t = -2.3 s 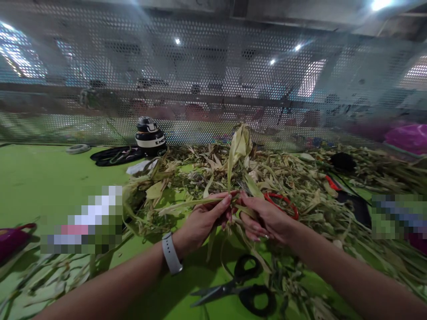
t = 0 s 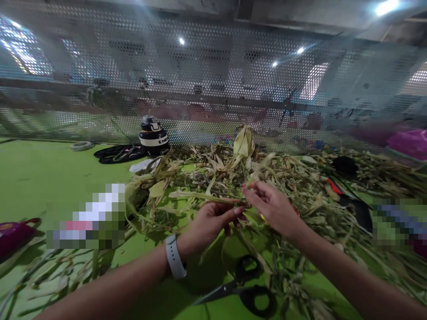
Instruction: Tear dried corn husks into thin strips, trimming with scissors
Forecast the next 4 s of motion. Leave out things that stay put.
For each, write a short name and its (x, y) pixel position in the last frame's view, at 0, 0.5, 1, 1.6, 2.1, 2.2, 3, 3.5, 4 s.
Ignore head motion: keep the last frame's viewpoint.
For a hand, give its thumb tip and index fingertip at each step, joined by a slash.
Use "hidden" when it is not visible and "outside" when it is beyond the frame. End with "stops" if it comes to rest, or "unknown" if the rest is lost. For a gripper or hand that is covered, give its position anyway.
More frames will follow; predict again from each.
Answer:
bunch of pale green corn husk strips: (239, 203) (240, 204) (236, 197) (235, 199) (237, 198) (237, 198) (234, 198) (232, 192) (228, 189)
left hand: (244, 209)/(248, 206) (240, 205)/(243, 208) (238, 202)/(242, 193) (237, 201)/(239, 193) (235, 197)/(236, 200) (234, 196)/(234, 201) (233, 195)/(235, 198) (228, 192)/(230, 192) (229, 193)/(227, 186)
right hand: (245, 193)/(242, 191) (249, 191)/(258, 208) (226, 217)/(223, 219) (224, 224)/(228, 229) (247, 194)/(244, 210) (247, 195)/(243, 209) (247, 195)/(240, 201) (256, 185)/(247, 188) (220, 236)/(215, 216)

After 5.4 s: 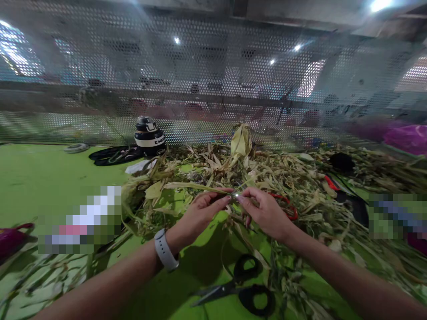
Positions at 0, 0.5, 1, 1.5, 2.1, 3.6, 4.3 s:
bunch of pale green corn husk strips: (234, 196) (228, 190) (226, 196) (236, 198) (234, 203) (227, 201) (237, 202)
left hand: (232, 199)/(236, 191) (224, 192)/(220, 187) (228, 199)/(227, 194) (236, 207)/(237, 195) (232, 204)/(233, 198) (230, 200)/(230, 203) (237, 209)/(239, 209)
right hand: (238, 198)/(239, 203) (237, 197)/(242, 186) (240, 210)/(235, 206) (242, 195)/(242, 201) (240, 195)/(243, 201) (234, 221)/(226, 217) (241, 198)/(239, 202)

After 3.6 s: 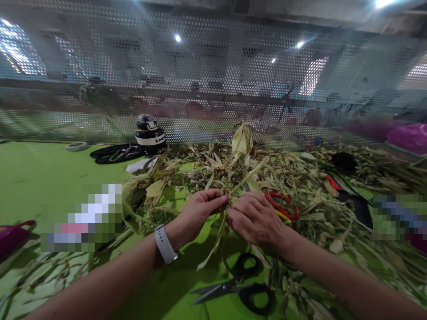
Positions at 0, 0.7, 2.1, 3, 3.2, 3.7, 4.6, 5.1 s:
bunch of pale green corn husk strips: (228, 200) (238, 201) (235, 205) (236, 205) (237, 208) (234, 203) (236, 202) (243, 210)
left hand: (232, 198)/(231, 201) (239, 208)/(240, 208) (234, 205)/(220, 199) (231, 207)/(222, 207) (231, 213)/(228, 214) (233, 202)/(219, 201) (232, 205)/(224, 205) (238, 217)/(232, 212)
right hand: (235, 220)/(227, 216) (243, 197)/(240, 201) (239, 203)/(239, 199) (242, 206)/(242, 200) (241, 205)/(243, 198) (237, 204)/(237, 198) (243, 202)/(239, 198) (241, 198)/(246, 205)

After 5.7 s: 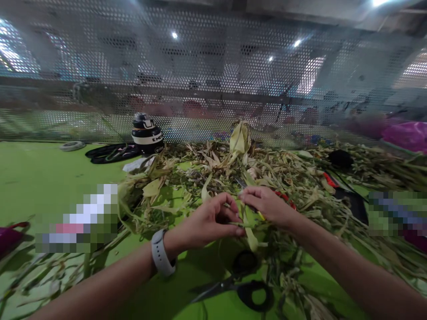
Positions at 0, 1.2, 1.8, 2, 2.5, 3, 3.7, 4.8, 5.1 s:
bunch of pale green corn husk strips: (246, 220) (246, 221) (235, 204) (235, 205) (228, 193) (226, 195) (222, 192) (236, 206) (239, 209)
left hand: (246, 234)/(237, 215) (248, 232)/(253, 239) (236, 207)/(227, 219) (236, 205)/(234, 218) (232, 196)/(237, 194) (230, 191)/(236, 191) (221, 185)/(225, 190) (250, 221)/(246, 233) (246, 220)/(248, 234)
right hand: (239, 196)/(245, 205) (237, 191)/(242, 206) (242, 194)/(246, 204) (241, 193)/(247, 205) (253, 176)/(260, 189) (223, 219)/(231, 228) (236, 200)/(239, 198) (233, 200)/(232, 205) (237, 194)/(236, 204)

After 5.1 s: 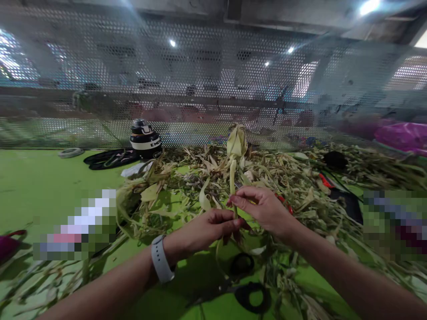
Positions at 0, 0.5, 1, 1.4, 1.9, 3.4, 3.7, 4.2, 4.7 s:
bunch of pale green corn husk strips: (236, 211) (236, 208) (236, 204) (234, 206) (225, 198) (245, 226) (237, 205) (230, 196) (223, 196)
left hand: (242, 222)/(244, 236) (235, 212)/(242, 213) (237, 205)/(237, 211) (233, 206)/(230, 213) (222, 196)/(223, 198) (258, 236)/(247, 259) (241, 204)/(242, 219) (229, 196)/(231, 196) (227, 198)/(227, 193)
right hand: (233, 196)/(232, 206) (242, 211)/(247, 214) (242, 201)/(246, 206) (242, 195)/(246, 199) (244, 194)/(243, 189) (231, 206)/(231, 211) (239, 199)/(247, 212) (247, 186)/(246, 188) (226, 216)/(230, 225)

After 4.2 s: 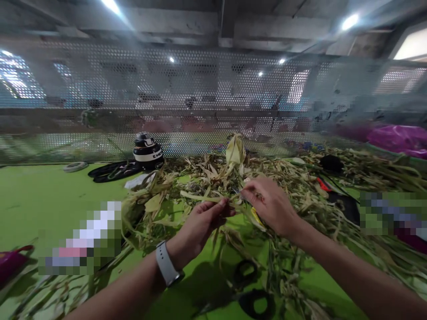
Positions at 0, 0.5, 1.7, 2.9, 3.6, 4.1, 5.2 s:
bunch of pale green corn husk strips: (230, 203) (223, 203) (232, 208) (235, 209) (228, 208) (237, 212) (230, 209)
left hand: (229, 203)/(231, 203) (228, 205)/(227, 200) (229, 209)/(232, 208) (231, 213)/(237, 211) (226, 206)/(227, 210) (238, 221)/(243, 214) (230, 214)/(229, 206)
right hand: (245, 193)/(245, 194) (227, 223)/(231, 232) (239, 217)/(244, 219) (240, 211)/(243, 219) (242, 221)/(240, 225) (244, 208)/(243, 214) (241, 208)/(241, 202)

